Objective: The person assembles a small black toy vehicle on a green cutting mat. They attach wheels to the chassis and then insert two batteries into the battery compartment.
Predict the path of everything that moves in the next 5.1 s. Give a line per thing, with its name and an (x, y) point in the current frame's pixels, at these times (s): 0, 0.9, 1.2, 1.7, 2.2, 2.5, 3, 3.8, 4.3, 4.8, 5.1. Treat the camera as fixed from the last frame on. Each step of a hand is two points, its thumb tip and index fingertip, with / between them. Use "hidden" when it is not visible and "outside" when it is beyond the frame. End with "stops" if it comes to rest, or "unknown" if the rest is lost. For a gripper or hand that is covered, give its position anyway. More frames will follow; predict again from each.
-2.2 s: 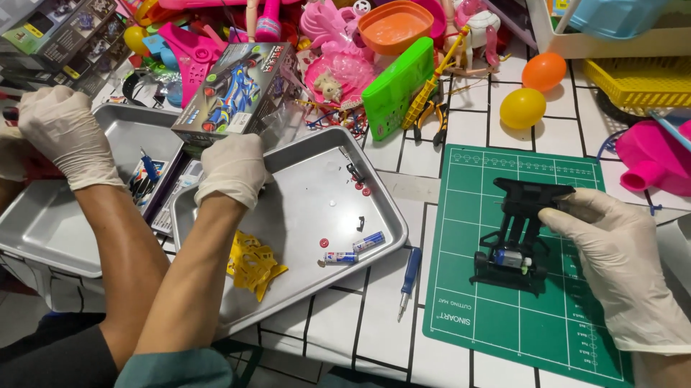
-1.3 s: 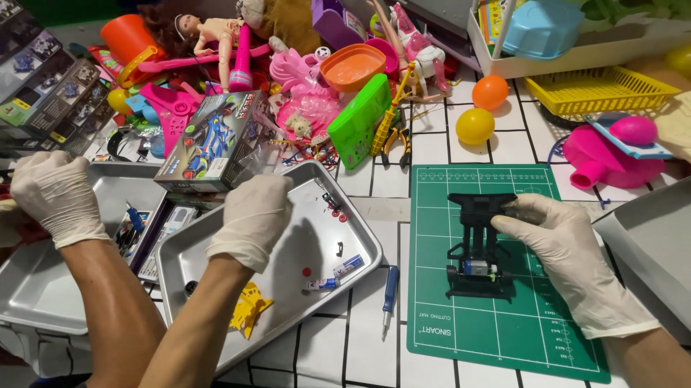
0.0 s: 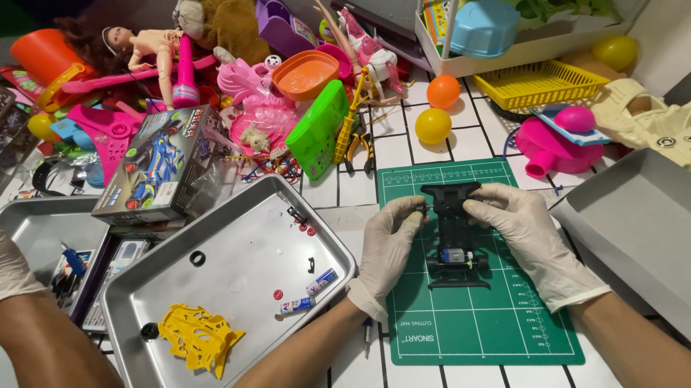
black toy car chassis: (455, 234) (451, 236) (443, 235) (441, 236) (442, 237) (441, 236) (443, 238) (444, 241) stops
left hand: (419, 213)/(425, 200) (420, 214)/(421, 199) (414, 210)/(416, 197) (412, 208)/(411, 197) (412, 209)/(413, 201) (413, 209)/(411, 207) (414, 210)/(414, 210) (418, 213)/(416, 211) stops
right hand: (466, 206)/(463, 193) (466, 209)/(458, 192) (474, 202)/(459, 192) (470, 210)/(455, 199) (471, 213)/(458, 203) (470, 215)/(458, 205) (468, 217)/(459, 209) stops

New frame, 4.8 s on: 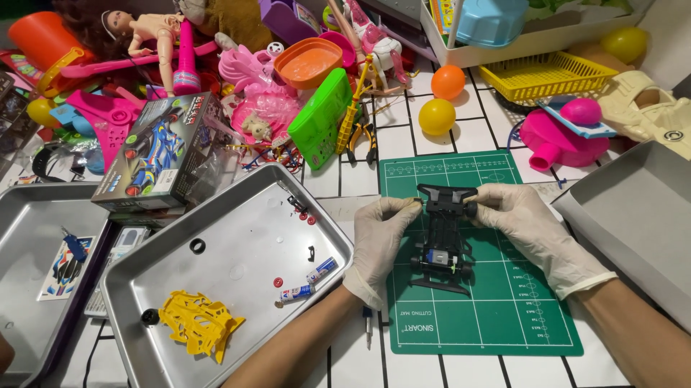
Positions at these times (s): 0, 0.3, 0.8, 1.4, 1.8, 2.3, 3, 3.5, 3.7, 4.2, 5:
left hand: (420, 205)/(417, 206) (421, 207)/(418, 205) (422, 209)/(419, 208) (415, 199)/(408, 191) (412, 191)/(419, 192) (410, 195)/(419, 189) (412, 196)/(421, 196) (410, 194)/(421, 193) (410, 195)/(419, 192) (409, 194)/(418, 193) (416, 200)/(423, 194)

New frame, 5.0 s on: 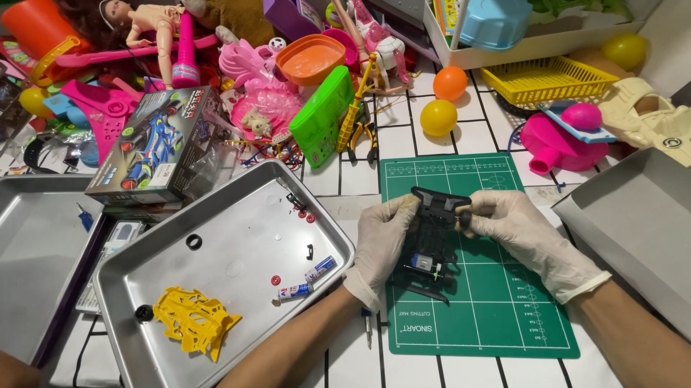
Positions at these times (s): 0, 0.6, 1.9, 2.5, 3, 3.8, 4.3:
right hand: (458, 221)/(458, 220) (452, 223)/(451, 219) (453, 225)/(451, 219) (453, 225)/(450, 218) (465, 204)/(458, 197) (464, 214)/(458, 192) (466, 211)/(459, 194)

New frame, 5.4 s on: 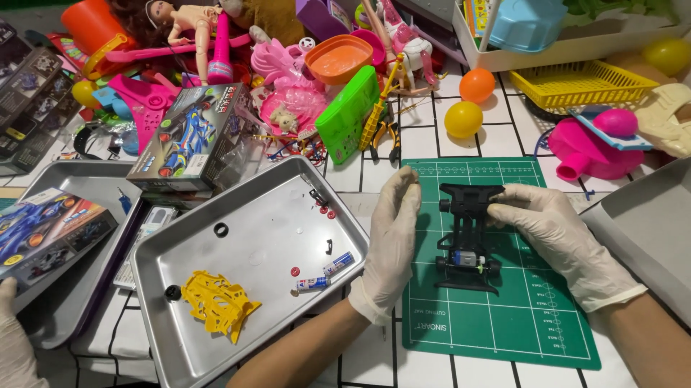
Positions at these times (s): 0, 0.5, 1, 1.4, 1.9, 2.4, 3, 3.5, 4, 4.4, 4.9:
black toy car chassis: (469, 236) (468, 239) (468, 239) (475, 235) (475, 232) (475, 233) (477, 236) (489, 242) (495, 242) stops
small black wheel hub: (445, 205) (442, 210) (443, 209) (446, 205) (449, 201) (450, 202) (457, 202) (468, 208) stops
black rubber tire: (220, 230) (289, 216) (372, 199) (454, 183) (437, 192) (445, 198) (451, 201) (463, 205) stops
left hand: (413, 188)/(411, 166) (232, 211)/(247, 209) (235, 215)/(243, 210) (451, 191)/(462, 169) (434, 195)/(439, 179) (450, 201)/(446, 186) (459, 207)/(450, 187) (472, 217)/(461, 192) stops
right hand: (489, 211)/(484, 204) (486, 211)/(481, 206) (486, 211)/(481, 207) (494, 201)/(486, 197) (493, 194)/(487, 185) (492, 195)/(485, 187) (478, 215)/(484, 191) (467, 217)/(480, 190) (467, 218)/(487, 187) (464, 218)/(485, 179) (467, 219)/(484, 186)

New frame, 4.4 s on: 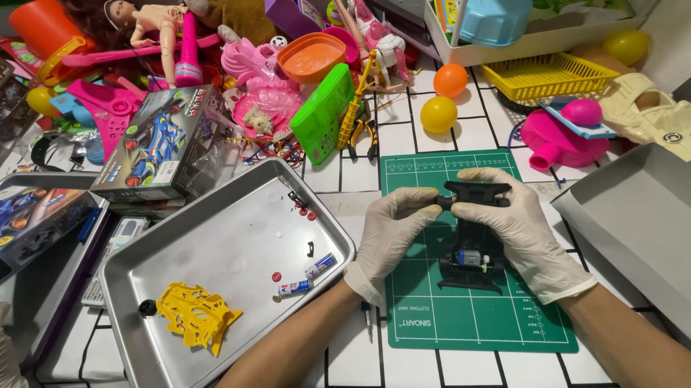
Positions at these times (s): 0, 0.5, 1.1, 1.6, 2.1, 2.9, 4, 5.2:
left hand: (446, 210)/(437, 190) (444, 209)/(437, 191) (443, 214)/(438, 196) (444, 218)/(436, 199) (442, 216)/(436, 205) (442, 215)/(439, 203) (446, 219)/(442, 207) (445, 219)/(443, 208)
right hand: (440, 213)/(459, 174) (443, 215)/(458, 181) (440, 216)/(456, 181) (442, 219)/(455, 187) (436, 215)/(451, 183) (439, 217)/(452, 185) stops

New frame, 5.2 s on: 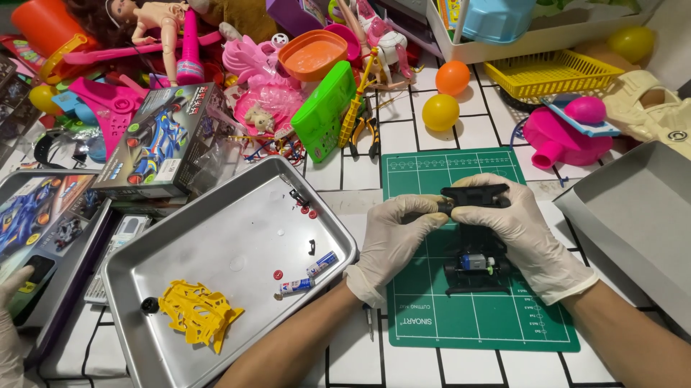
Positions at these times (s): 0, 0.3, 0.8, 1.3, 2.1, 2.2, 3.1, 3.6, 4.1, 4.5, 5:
left hand: (447, 217)/(444, 206) (447, 217)/(446, 206) (447, 214)/(447, 203) (452, 215)/(449, 202) (449, 215)/(442, 196) (449, 216)/(443, 197) (449, 216)/(439, 193) (452, 214)/(443, 193) (450, 211)/(446, 197) stops

